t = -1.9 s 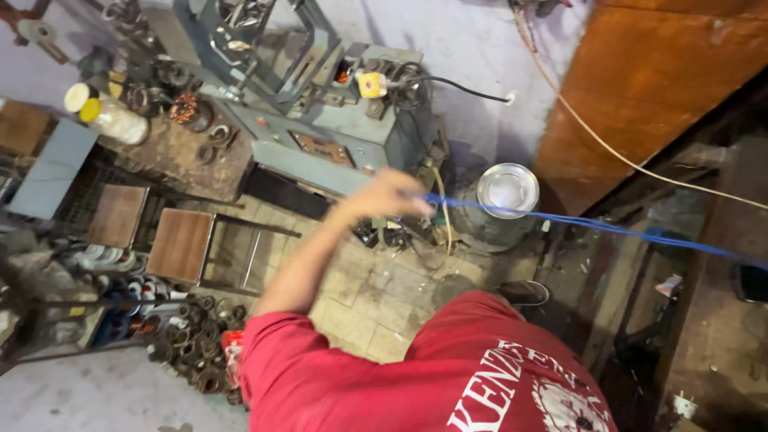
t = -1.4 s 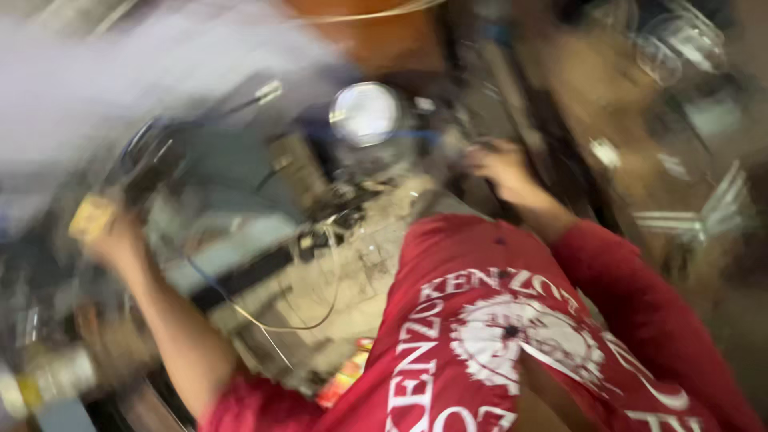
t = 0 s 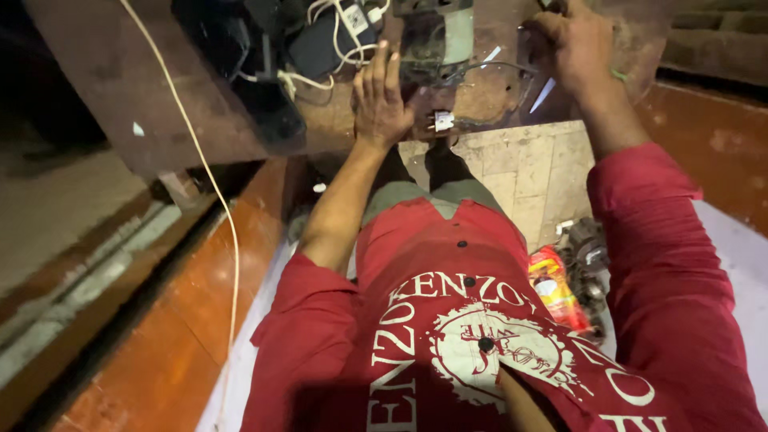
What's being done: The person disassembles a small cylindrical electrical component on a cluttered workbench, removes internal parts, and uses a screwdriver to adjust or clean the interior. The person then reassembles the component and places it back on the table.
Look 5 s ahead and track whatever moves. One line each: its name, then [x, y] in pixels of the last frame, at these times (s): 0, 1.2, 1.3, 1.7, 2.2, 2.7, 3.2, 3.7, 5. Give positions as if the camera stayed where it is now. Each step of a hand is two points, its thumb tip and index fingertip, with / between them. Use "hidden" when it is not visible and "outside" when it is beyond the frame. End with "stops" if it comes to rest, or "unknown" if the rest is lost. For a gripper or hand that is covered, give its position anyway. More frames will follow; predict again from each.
grey-green cylindrical electric motor: [446, 36] [446, 36] [446, 36] [446, 36] [446, 36] [446, 36] [431, 81] [424, 81] hidden
black power cord with white plug: [504, 110] [504, 110] [504, 110] [491, 122] [460, 146] [460, 146] [460, 146] [460, 146] hidden
left hand: [425, 89]/[393, 56] [414, 92]/[380, 57] [412, 94]/[380, 58] [417, 94]/[381, 65] [411, 93]/[379, 68] [408, 87]/[390, 67] [406, 100]/[381, 71] stops
right hand: [540, 40]/[534, 24] [546, 72]/[549, 57] [544, 74]/[546, 59] [500, 115]/[503, 109] [522, 50]/[533, 53] [486, 62]/[488, 64] [466, 80]/[463, 74] [453, 83]/[444, 71] [534, 88]/[535, 73]

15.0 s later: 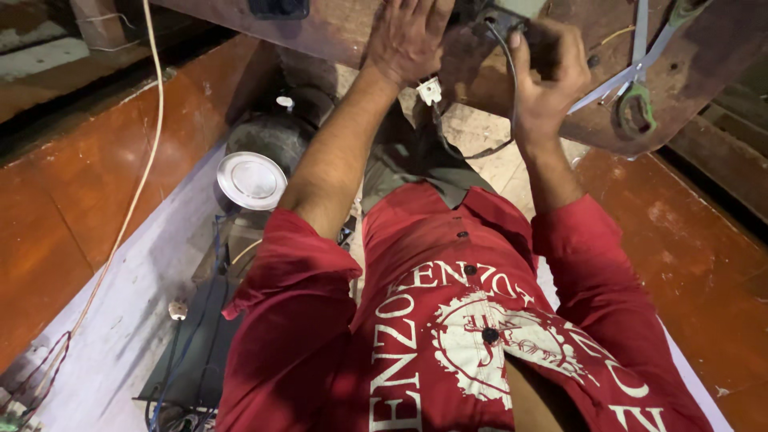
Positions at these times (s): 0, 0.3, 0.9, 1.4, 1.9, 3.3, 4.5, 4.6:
grey-green cylindrical electric motor: [504, 10] [511, 8] outside outside outside [517, 19] [495, 31] [496, 30]
left hand: [439, 39]/outside [443, 35]/outside [451, 26]/outside [457, 25]/outside [461, 33]/outside [471, 70]/outside [459, 84]/[481, 11] [460, 83]/[480, 8]
right hand: [517, 33]/[530, 30] [523, 28]/[531, 35] [529, 32]/[538, 29] [536, 24]/[544, 22] outside [591, 55]/[602, 50] unknown

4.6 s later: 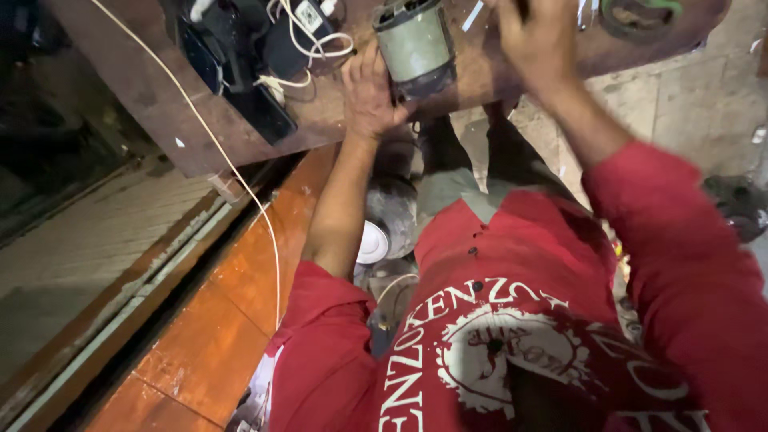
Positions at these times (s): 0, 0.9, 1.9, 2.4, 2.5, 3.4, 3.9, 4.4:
left hand: [420, 101]/[383, 46] [417, 98]/[375, 47] [419, 101]/[380, 48] [420, 102]/[381, 49] [418, 104]/[382, 50] [424, 99]/[383, 46] [421, 102]/[386, 47] [399, 110]/[374, 71]

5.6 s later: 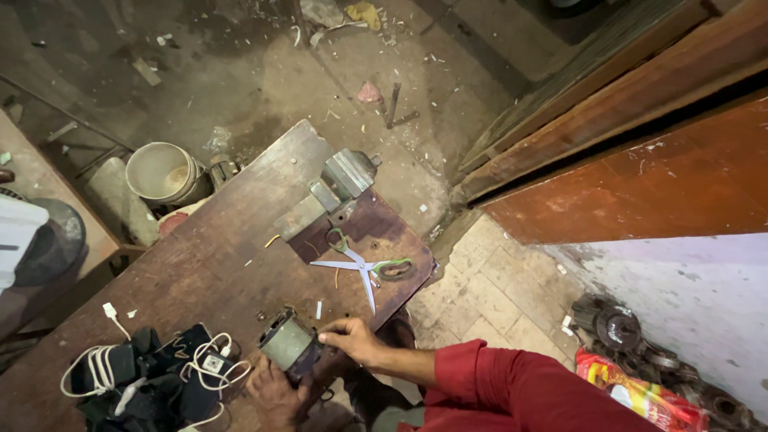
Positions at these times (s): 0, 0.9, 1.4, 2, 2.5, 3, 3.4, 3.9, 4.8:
grey-green cylindrical electric motor: [289, 343] [293, 340] [293, 339] [292, 323] [305, 327] [303, 314] [309, 307] [316, 301] [340, 291]
left hand: [308, 373]/[273, 356] [313, 369]/[276, 349] [314, 367]/[280, 349] [318, 356]/[278, 338] [311, 341]/[287, 320] [328, 344]/[283, 325] [339, 337]/[294, 321] [333, 334]/[298, 316] [340, 328]/[303, 303]
right hand: [323, 340]/[320, 339] [326, 336]/[327, 335] [305, 341]/[317, 301] [279, 346]/[294, 287] [313, 357]/[297, 297] [305, 353]/[283, 300] [312, 345]/[295, 291] [316, 335]/[309, 288] [337, 316]/[326, 284]

